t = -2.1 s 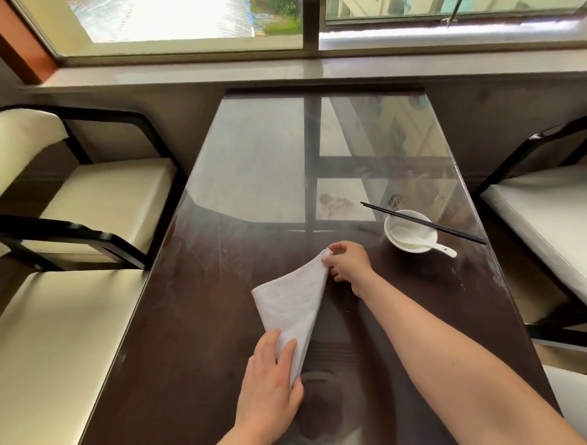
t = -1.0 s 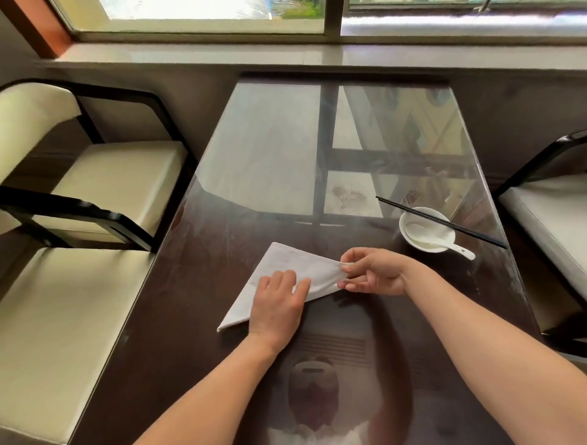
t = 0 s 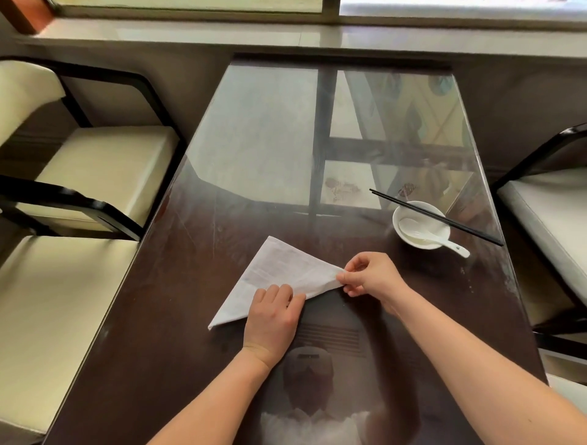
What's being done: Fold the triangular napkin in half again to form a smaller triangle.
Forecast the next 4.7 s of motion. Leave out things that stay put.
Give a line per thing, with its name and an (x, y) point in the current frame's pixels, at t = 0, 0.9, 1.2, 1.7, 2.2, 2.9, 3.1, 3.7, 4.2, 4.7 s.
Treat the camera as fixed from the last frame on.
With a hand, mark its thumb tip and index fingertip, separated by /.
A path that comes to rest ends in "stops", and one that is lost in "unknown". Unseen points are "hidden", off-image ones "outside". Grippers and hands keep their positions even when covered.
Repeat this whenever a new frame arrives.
white cloth napkin: (275, 273) (276, 275) (276, 275) (276, 274) (282, 285) stops
left hand: (284, 298)/(293, 299) (312, 318)/(311, 288) (316, 321)/(313, 289) (320, 317)/(321, 283) (302, 320)/(300, 290) (275, 301)/(257, 268) (267, 296)/(245, 265) (251, 305)/(228, 277) stops
right hand: (337, 279)/(346, 276) (361, 283)/(348, 281) (340, 272)/(348, 281) (336, 279)/(338, 273) (342, 305)/(345, 299) (310, 320)/(330, 278) (309, 321)/(330, 277) (242, 318)/(249, 269) (250, 287)/(270, 244) (254, 298)/(274, 250)

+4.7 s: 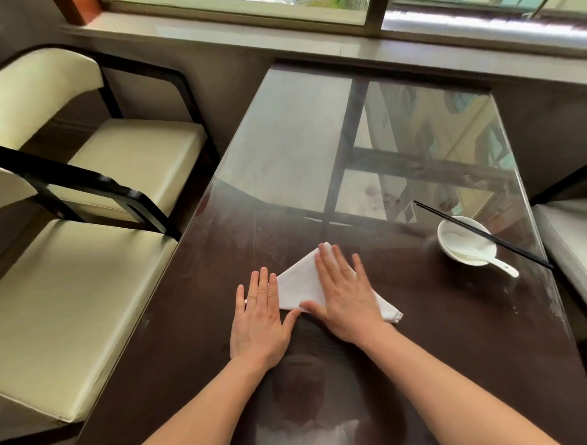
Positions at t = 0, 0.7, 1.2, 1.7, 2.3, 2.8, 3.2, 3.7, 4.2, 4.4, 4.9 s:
left hand: (296, 307)/(269, 278) (297, 307)/(270, 273) (363, 310)/(344, 270) (263, 284)/(233, 255) (293, 302)/(274, 266) (294, 302)/(275, 268) (294, 302)/(274, 267) (291, 304)/(274, 268) (289, 301)/(274, 267) (290, 298)/(273, 266) (269, 298)/(256, 290)
right hand: (300, 299)/(318, 253) (351, 329)/(373, 286) (351, 339)/(377, 283) (349, 340)/(376, 283) (339, 332)/(364, 274) (297, 289)/(315, 248) (312, 285)/(334, 247) (284, 344)/(298, 286) (353, 341)/(373, 297) (367, 318)/(382, 296) (374, 312)/(391, 309)

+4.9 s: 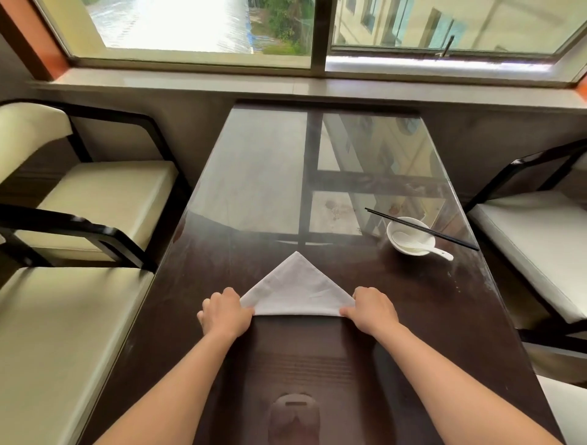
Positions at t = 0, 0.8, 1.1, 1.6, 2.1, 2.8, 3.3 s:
white cloth napkin: (296, 293) (298, 292) (304, 293) (348, 307) (405, 312) (416, 297) (414, 298)
left hand: (247, 307)/(235, 302) (245, 303)/(251, 298) (248, 302)/(250, 297) (290, 311)/(290, 305) (348, 310)/(347, 303) (361, 296)/(367, 295) (354, 297)/(363, 295)
right hand: (341, 307)/(356, 302) (351, 306)/(354, 307) (361, 311)/(364, 311) (410, 331)/(411, 332) (466, 340)/(467, 341) (469, 313)/(473, 320) (468, 313)/(475, 320)

